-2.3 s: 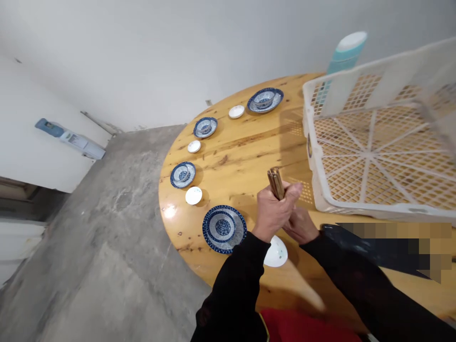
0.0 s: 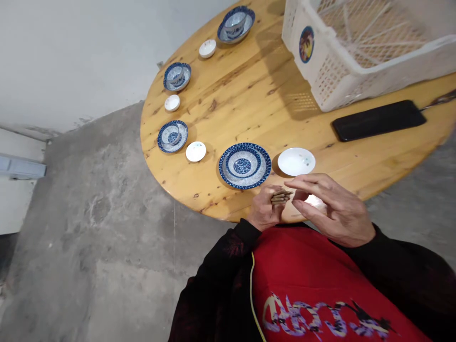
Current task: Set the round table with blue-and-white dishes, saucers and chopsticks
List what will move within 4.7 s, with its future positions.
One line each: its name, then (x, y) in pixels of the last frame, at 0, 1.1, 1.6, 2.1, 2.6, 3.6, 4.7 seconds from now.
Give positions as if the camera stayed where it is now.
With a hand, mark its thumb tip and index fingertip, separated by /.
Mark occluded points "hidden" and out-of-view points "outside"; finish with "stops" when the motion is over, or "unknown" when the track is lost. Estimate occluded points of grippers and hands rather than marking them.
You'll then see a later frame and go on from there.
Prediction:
bundle of wooden chopsticks: (280, 199) (271, 177) (287, 189) (295, 188) (292, 185) (296, 182) (268, 182)
pair of wooden chopsticks: hidden (349, 143) (304, 163) (296, 164) (295, 162) (294, 159) (294, 162)
left hand: (284, 201)/(285, 194) (277, 183)/(277, 182) (294, 197)/(296, 207) (305, 198)/(308, 207) (303, 194)/(305, 202) (307, 191)/(310, 200) (278, 185)/(284, 196)
right hand: (294, 200)/(284, 185) (379, 97)/(380, 106) (302, 122)/(312, 125) (279, 136)/(288, 136) (277, 132)/(286, 135) (282, 133)/(286, 134) (296, 144)/(295, 146)

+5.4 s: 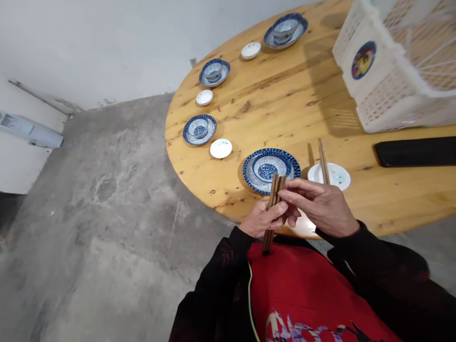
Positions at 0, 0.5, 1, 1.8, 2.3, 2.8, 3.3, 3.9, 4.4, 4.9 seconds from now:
bundle of wooden chopsticks: (273, 209) (301, 210) (295, 222) (172, 213) (175, 212) (165, 214) (158, 218) (182, 178) (196, 162) (204, 166)
pair of wooden chopsticks: hidden hidden hidden (217, 180) (217, 181) (205, 181) (198, 180) (210, 158) (219, 150) (222, 152)
left hand: (288, 203)/(298, 216) (318, 204)/(313, 219) (308, 214)/(307, 231) (168, 199)/(182, 198) (172, 199)/(186, 200) (166, 203)/(177, 204) (159, 207)/(170, 207) (183, 180)/(190, 183) (197, 165)/(195, 174) (202, 171)/(201, 177)
right hand: (276, 196)/(279, 195) (312, 193)/(310, 193) (303, 207)/(306, 215) (214, 171)/(218, 174) (215, 176)/(218, 180) (204, 173)/(209, 173) (192, 175)/(198, 178) (209, 143)/(220, 145) (231, 133)/(230, 133) (232, 136)/(231, 136)

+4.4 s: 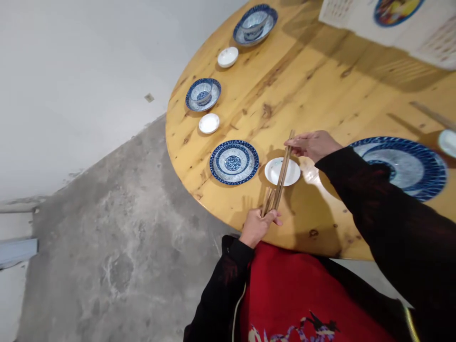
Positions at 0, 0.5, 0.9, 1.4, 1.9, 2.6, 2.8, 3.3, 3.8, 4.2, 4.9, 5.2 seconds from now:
bundle of wooden chopsticks: (269, 204) (274, 200) (275, 199) (266, 198) (249, 196) (250, 198) (250, 198) (250, 199) (248, 199) (244, 205) (202, 211) (169, 214)
left hand: (278, 209)/(281, 222) (280, 210)/(283, 219) (282, 209)/(284, 218) (270, 203)/(273, 216) (254, 197)/(257, 211) (255, 200)/(259, 214) (256, 199)/(259, 214) (256, 201)/(258, 215) (256, 199)/(257, 214) (257, 197)/(266, 205) (210, 206)/(231, 212) (168, 211)/(195, 216)
right hand: (283, 145)/(286, 145) (277, 146)/(280, 148) (275, 146)/(278, 147) (288, 139)/(287, 144) (274, 167)/(287, 169) (276, 167)/(283, 168) (277, 167)/(283, 168) (277, 168)/(283, 169) (276, 168)/(283, 169) (257, 178)/(258, 182) (197, 193)/(207, 200) unknown

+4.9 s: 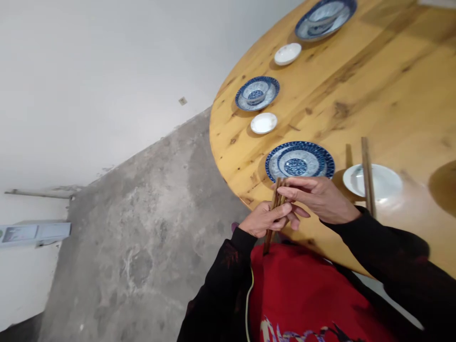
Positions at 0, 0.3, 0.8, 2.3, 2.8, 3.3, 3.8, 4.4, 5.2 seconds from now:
bundle of wooden chopsticks: (274, 213) (227, 212) (196, 211) (201, 132) (200, 103) (210, 88) (217, 102) (223, 101) (234, 120)
pair of wooden chopsticks: hidden hidden hidden hidden hidden (177, 43) (165, 16) (157, 3) (197, 38)
left hand: (291, 207)/(308, 219) (234, 207)/(257, 218) (202, 203)/(224, 212) (213, 125)/(218, 142) (213, 84)/(216, 100) (218, 78)/(221, 93) (222, 98)/(221, 112) (223, 99)/(228, 111) (228, 121)/(228, 131)

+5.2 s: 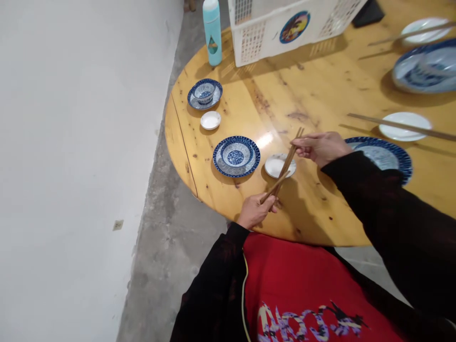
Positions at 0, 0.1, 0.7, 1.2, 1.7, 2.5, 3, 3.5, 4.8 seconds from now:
bundle of wooden chopsticks: (272, 190) (275, 186) (267, 179) (269, 181) (270, 183) (261, 181) (273, 188) (280, 177) (201, 170)
pair of wooden chopsticks: (288, 163) (284, 163) (279, 162) stops
left hand: (274, 198)/(278, 204) (277, 197)/(282, 204) (276, 188)/(276, 195) unknown
right hand: (291, 145)/(292, 144) (285, 145)/(287, 145) (279, 146)/(281, 145) (276, 145)/(280, 145) (276, 145)/(278, 145) (290, 141)/(291, 141) (286, 169)/(279, 171) (283, 173)/(281, 182) (202, 158)/(203, 158)

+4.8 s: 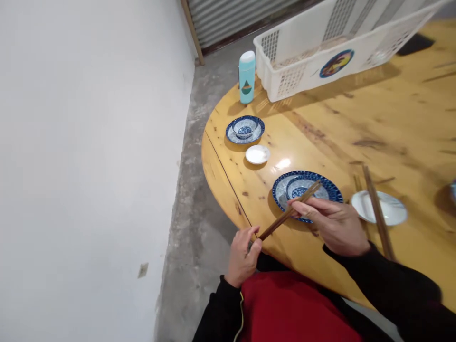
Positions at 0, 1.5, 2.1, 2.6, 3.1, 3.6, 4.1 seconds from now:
bundle of wooden chopsticks: (285, 217) (260, 149) (261, 149) (262, 149) (262, 148) (263, 149) (262, 152)
left hand: (259, 240)/(264, 232) (243, 162)/(242, 168) (243, 161)/(243, 167) (244, 160)/(243, 168) (243, 160)/(243, 168) (244, 162)/(243, 169) (241, 158)/(244, 170)
right hand: (295, 204)/(290, 203) (266, 140)/(270, 143) (269, 141)/(269, 144) (271, 140)/(271, 145) (273, 141)/(271, 143) stops

